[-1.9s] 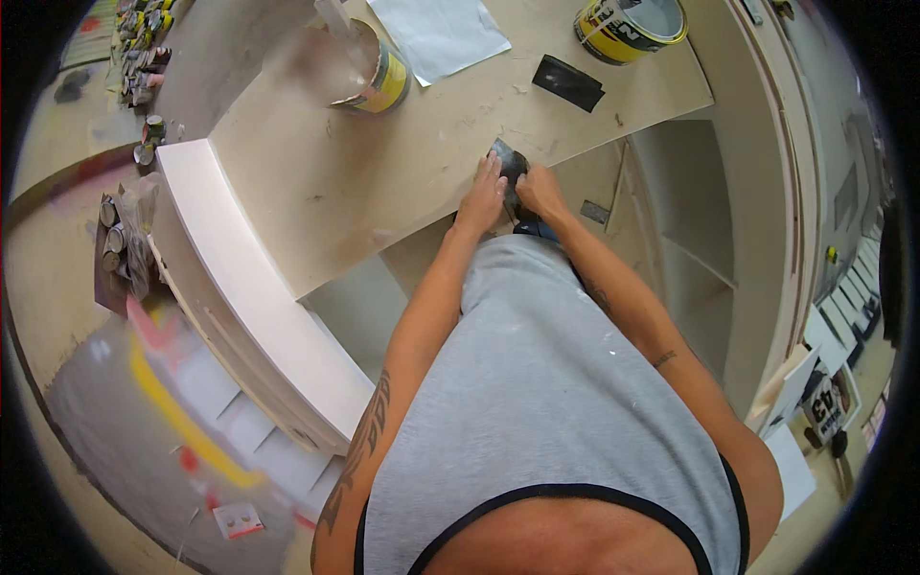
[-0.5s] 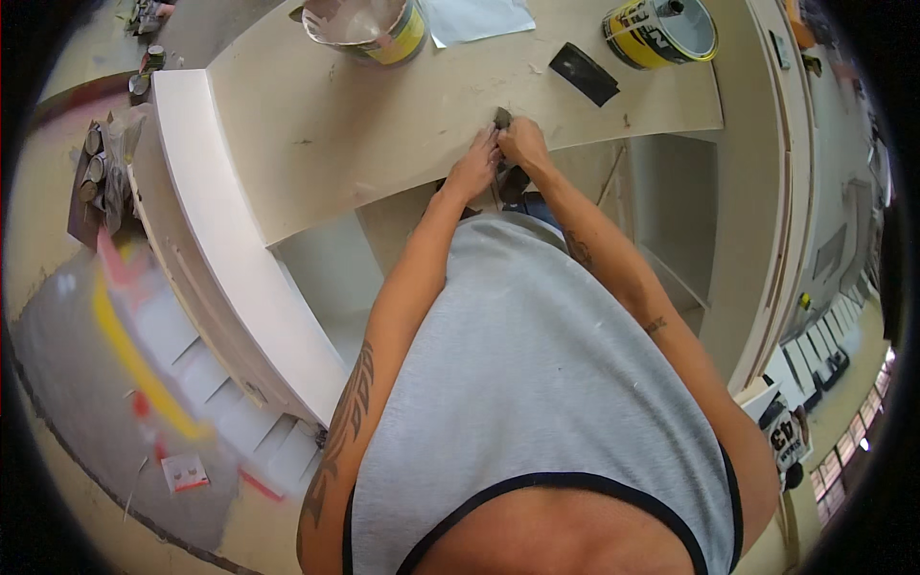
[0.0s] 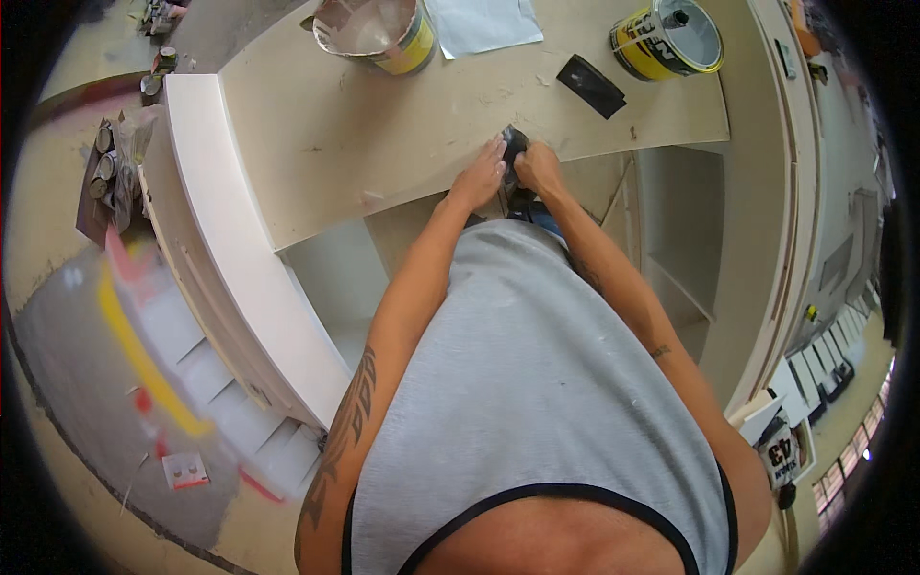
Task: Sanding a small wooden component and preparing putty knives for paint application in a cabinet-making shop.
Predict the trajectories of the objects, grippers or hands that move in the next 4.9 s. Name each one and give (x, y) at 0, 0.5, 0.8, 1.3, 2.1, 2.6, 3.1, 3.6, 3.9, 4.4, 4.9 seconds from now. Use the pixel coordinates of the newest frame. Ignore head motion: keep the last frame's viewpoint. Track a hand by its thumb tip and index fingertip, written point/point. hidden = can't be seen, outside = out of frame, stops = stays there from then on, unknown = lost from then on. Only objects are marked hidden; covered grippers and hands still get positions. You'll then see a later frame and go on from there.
dark metal putty scraper blade: (520, 158) (514, 136) (524, 155) (519, 128) (548, 157) (521, 182) (520, 162) stops
left hand: (501, 163)/(503, 141) (502, 159)/(502, 135) (501, 161)/(502, 137) (501, 163)/(506, 133) (493, 166)/(506, 139) (509, 182)/(511, 145) (503, 181)/(508, 153) (511, 173)/(513, 146) (514, 177)/(517, 154) (511, 174)/(514, 154) (516, 181)/(519, 156)
right hand: (518, 153)/(523, 156) (512, 147)/(522, 150) (523, 145)/(528, 149) (514, 135)/(522, 144) (541, 164)/(549, 166) (525, 183)/(532, 179) (527, 167)/(529, 165) (522, 158)/(528, 154) stops

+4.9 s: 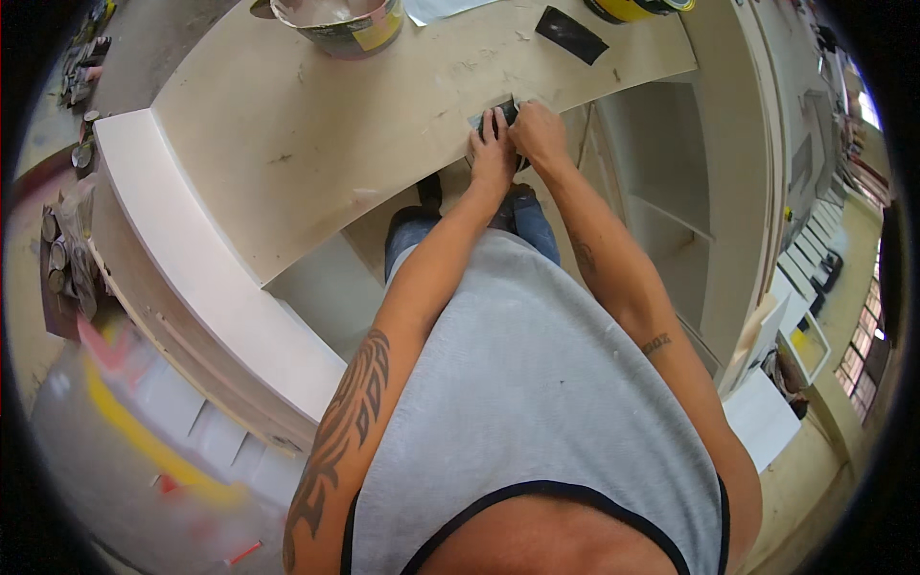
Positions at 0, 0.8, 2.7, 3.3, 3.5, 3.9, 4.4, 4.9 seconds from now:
wide metal putty scraper blade: (497, 118) (492, 120) (506, 122) (484, 155) (470, 144) (458, 165) (485, 245) (533, 343)
dark metal putty scraper blade: (516, 126) (513, 138) (529, 161) (521, 124) (493, 159) (484, 147) (492, 225) hidden
left hand: (510, 150)/(508, 124) (494, 146)/(493, 129) (503, 161)/(497, 135) (482, 159)/(516, 90) (473, 142)/(505, 85) (454, 155)/(473, 96) (479, 258)/(450, 215) (554, 344)/(537, 336)
right hand: (518, 124)/(524, 121) (518, 145)/(516, 140) (545, 185)/(555, 146) (516, 158)/(525, 99) (496, 180)/(496, 133) (491, 171)/(477, 129) (513, 238)/(493, 225) (538, 361)/(520, 361)

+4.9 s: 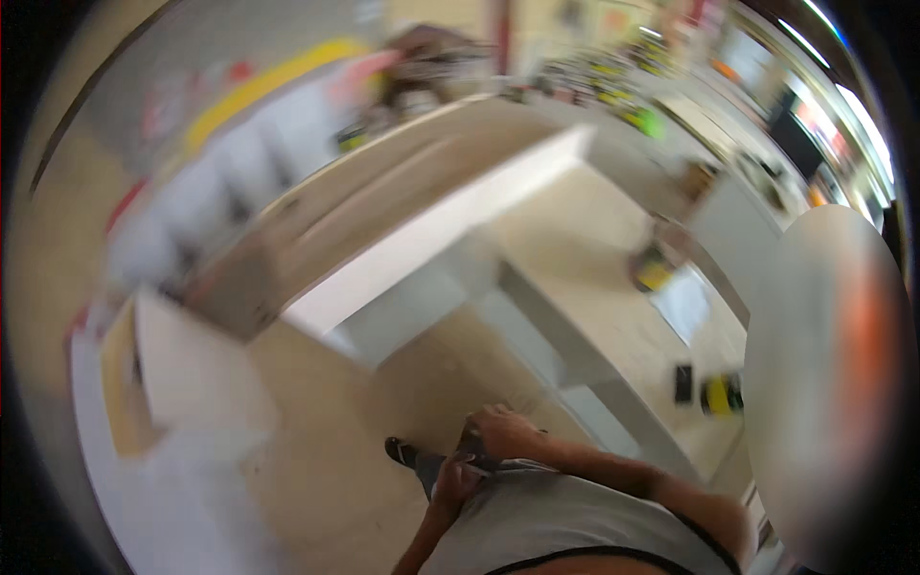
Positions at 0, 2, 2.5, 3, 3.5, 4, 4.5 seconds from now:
wide metal putty scraper blade: (471, 448) (187, 199) (230, 146) (323, 96) (407, 77) (495, 49) (593, 117)
dark metal putty scraper blade: hidden hidden (229, 136) (327, 89) (406, 77) (515, 53) (595, 121)
left hand: (479, 466)/(477, 451) (185, 202)/(194, 202) (229, 148)/(234, 147) (319, 97)/(325, 99) (402, 76)/(406, 81) (495, 45)/(501, 51) (596, 114)/(592, 121)
right hand: (480, 444)/(468, 430) (177, 200)/(174, 189) (230, 138)/(233, 132) (323, 92)/(329, 88) (402, 76)/(408, 78) (516, 53)/(511, 57) (585, 111)/(584, 115)

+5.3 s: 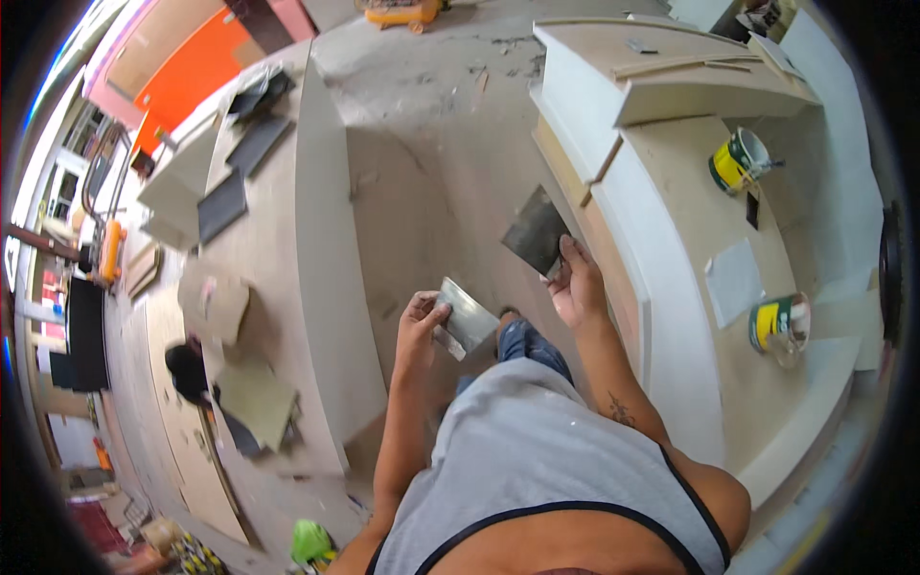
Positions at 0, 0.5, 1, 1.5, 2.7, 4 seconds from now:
wide metal putty scraper blade: (463, 318) (406, 153) (401, 21) outside outside outside
dark metal putty scraper blade: (538, 231) (452, 57) (433, 4) outside hidden (700, 23)
left hand: (446, 308)/(441, 293) (395, 148)/(403, 148) (396, 17)/(401, 19) outside outside outside/(662, 3)
right hand: (565, 235)/(563, 237) (450, 52)/(447, 53) (427, 8)/(433, 5) outside outside (703, 23)/(705, 26)

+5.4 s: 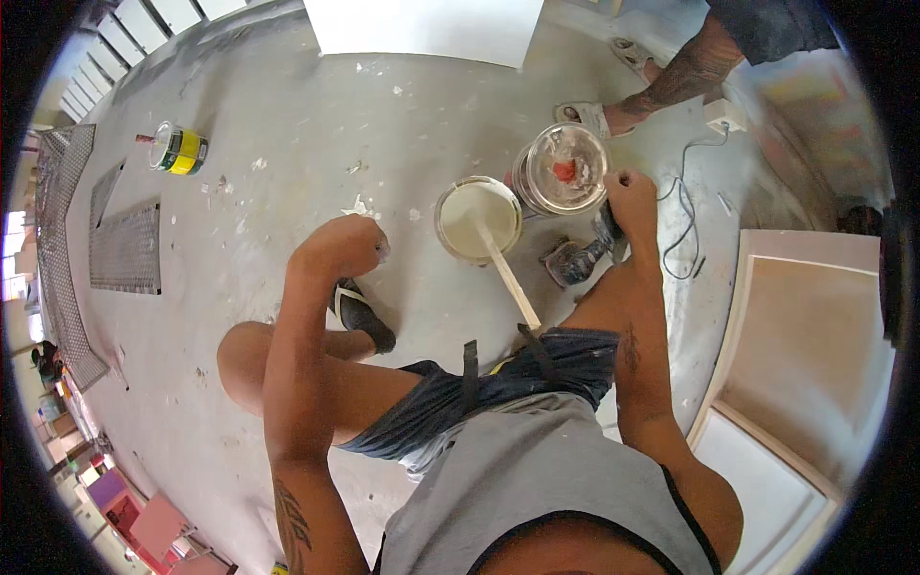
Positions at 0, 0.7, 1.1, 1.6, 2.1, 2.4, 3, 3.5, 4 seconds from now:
wide metal putty scraper blade: (381, 250) (379, 266) (379, 267) (379, 269) (404, 216) (469, 200) (585, 199) (590, 214) (602, 229)
dark metal putty scraper blade: (609, 218) (557, 247) (582, 187) (534, 165) (568, 171) (595, 158) (625, 184) (662, 178) hidden
round metal can lid with red mark: (565, 165) (479, 204) stops
left hand: (372, 253)/(375, 249) (363, 273)/(373, 271) (395, 283)/(391, 284) (376, 275)/(372, 273) (402, 226)/(399, 210) (456, 191)/(458, 194) (557, 164)/(567, 166) (563, 180)/(583, 179) (569, 195)/(582, 188)
right hand: (608, 176)/(616, 181) (555, 209)/(554, 216) (590, 181)/(589, 172) (538, 170)/(546, 166) (585, 166)/(589, 169) (617, 168)/(618, 162) (630, 243)/(638, 218) (661, 226)/(657, 208) (621, 256)/(631, 219)

